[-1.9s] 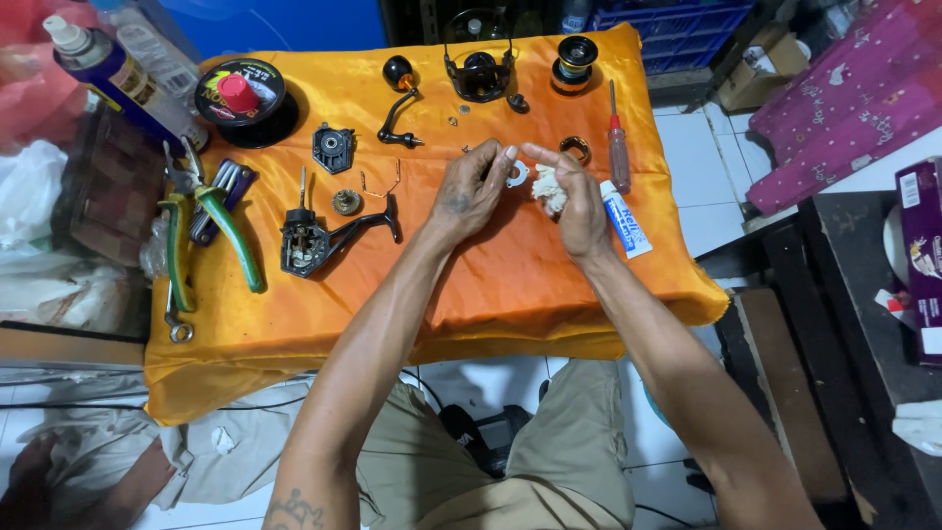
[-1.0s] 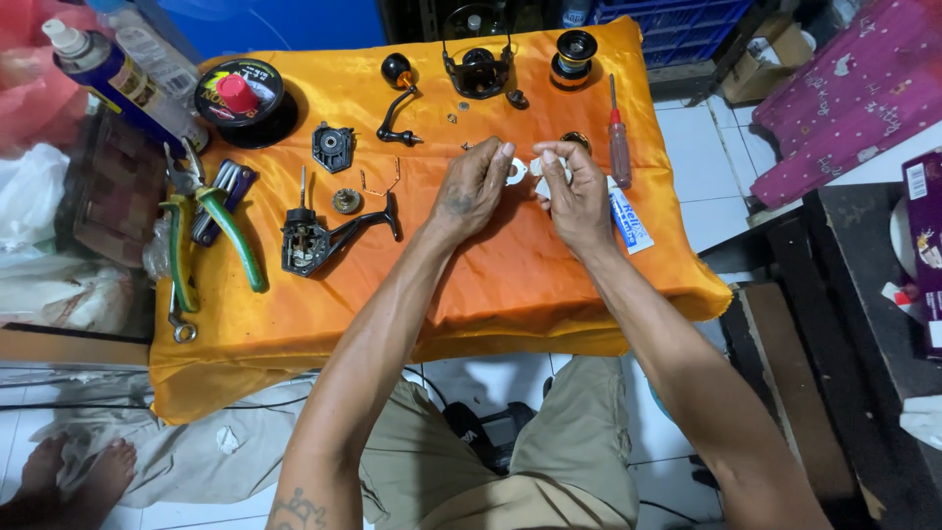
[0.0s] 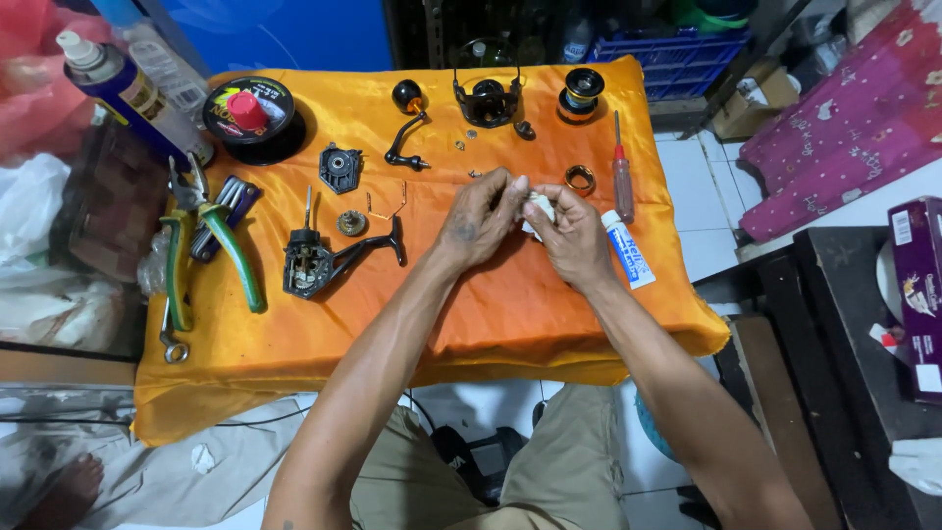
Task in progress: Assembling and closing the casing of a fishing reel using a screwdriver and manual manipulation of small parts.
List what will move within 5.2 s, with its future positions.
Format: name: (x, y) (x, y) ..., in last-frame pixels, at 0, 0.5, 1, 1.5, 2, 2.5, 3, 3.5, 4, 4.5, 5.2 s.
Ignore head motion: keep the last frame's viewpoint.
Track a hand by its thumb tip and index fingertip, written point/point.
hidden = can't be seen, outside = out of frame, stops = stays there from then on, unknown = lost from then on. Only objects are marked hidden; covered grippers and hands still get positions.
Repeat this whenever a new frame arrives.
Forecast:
small silver metal washer: (524, 191) (523, 175) (499, 167) (505, 163) (507, 168) (508, 167) (510, 171) (511, 174) (513, 169) (513, 172) (513, 177)
crumpled white tissue: (539, 211) (552, 195) (517, 220) (548, 259) (540, 179) (536, 172) (531, 185) (538, 178) (534, 184) (523, 177) (534, 194)
left hand: (524, 181)/(517, 207) (514, 170)/(515, 187) (502, 162)/(496, 174) (507, 164)/(508, 163) (505, 166)/(501, 154) (500, 169)/(499, 154) (509, 173)/(517, 167) (502, 167)/(504, 157) (512, 173)/(501, 160) (514, 170)/(517, 157) (509, 169)/(493, 156)
right hand: (525, 207)/(528, 190) (556, 182)/(551, 173) (508, 219)/(505, 208) (542, 262)/(523, 233) (528, 171)/(525, 149) (533, 162)/(524, 149) (521, 169)/(520, 162) (528, 165)/(523, 148) (532, 162)/(524, 147) (512, 172)/(520, 154) (527, 170)/(519, 155)

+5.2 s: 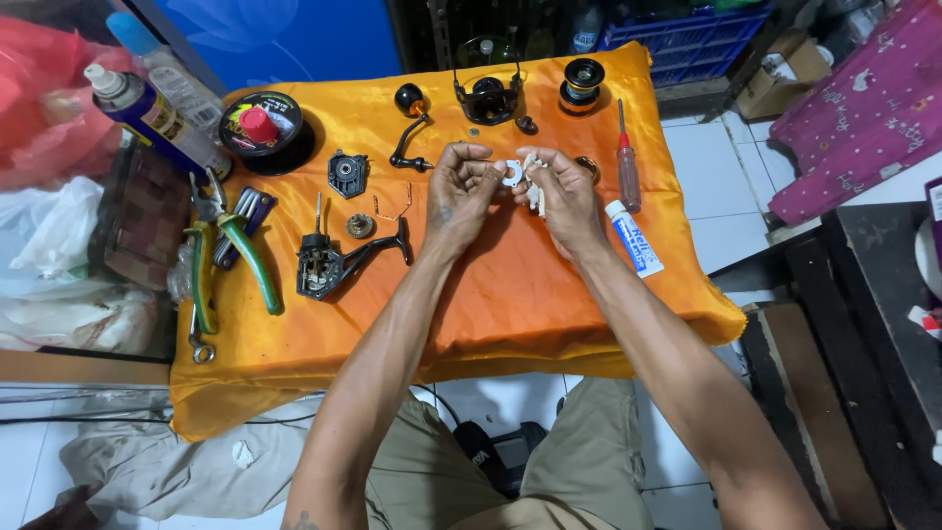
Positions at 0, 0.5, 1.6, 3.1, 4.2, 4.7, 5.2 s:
left hand: (506, 165)/(490, 153) (511, 172)/(500, 163) (514, 177)/(505, 158) (517, 180)/(512, 165) stops
right hand: (526, 165)/(518, 151) (517, 163)/(516, 165) (522, 166)/(521, 160) (525, 168)/(522, 168) stops

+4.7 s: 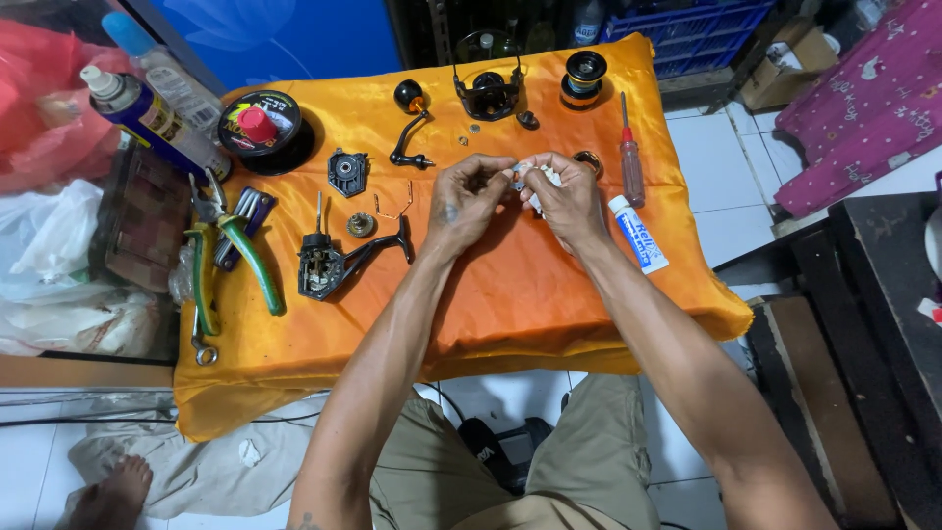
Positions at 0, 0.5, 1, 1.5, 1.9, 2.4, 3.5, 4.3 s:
small silver metal washer: (520, 177) (519, 175) (519, 176) (520, 175) (510, 167) (499, 157) (506, 162) (513, 161)
left hand: (511, 174)/(515, 159) (510, 174)/(514, 158) (511, 176)/(518, 159) (512, 176)/(519, 159) (504, 166)/(505, 151) (496, 161)/(492, 139) (505, 159)/(505, 152) (513, 164)/(508, 157)
right hand: (520, 172)/(517, 166) (521, 169)/(519, 163) (523, 171)/(520, 163) (523, 170)/(521, 162) (526, 166)/(524, 154) (522, 155)/(523, 146) (515, 162)/(511, 160) (520, 163)/(520, 160)

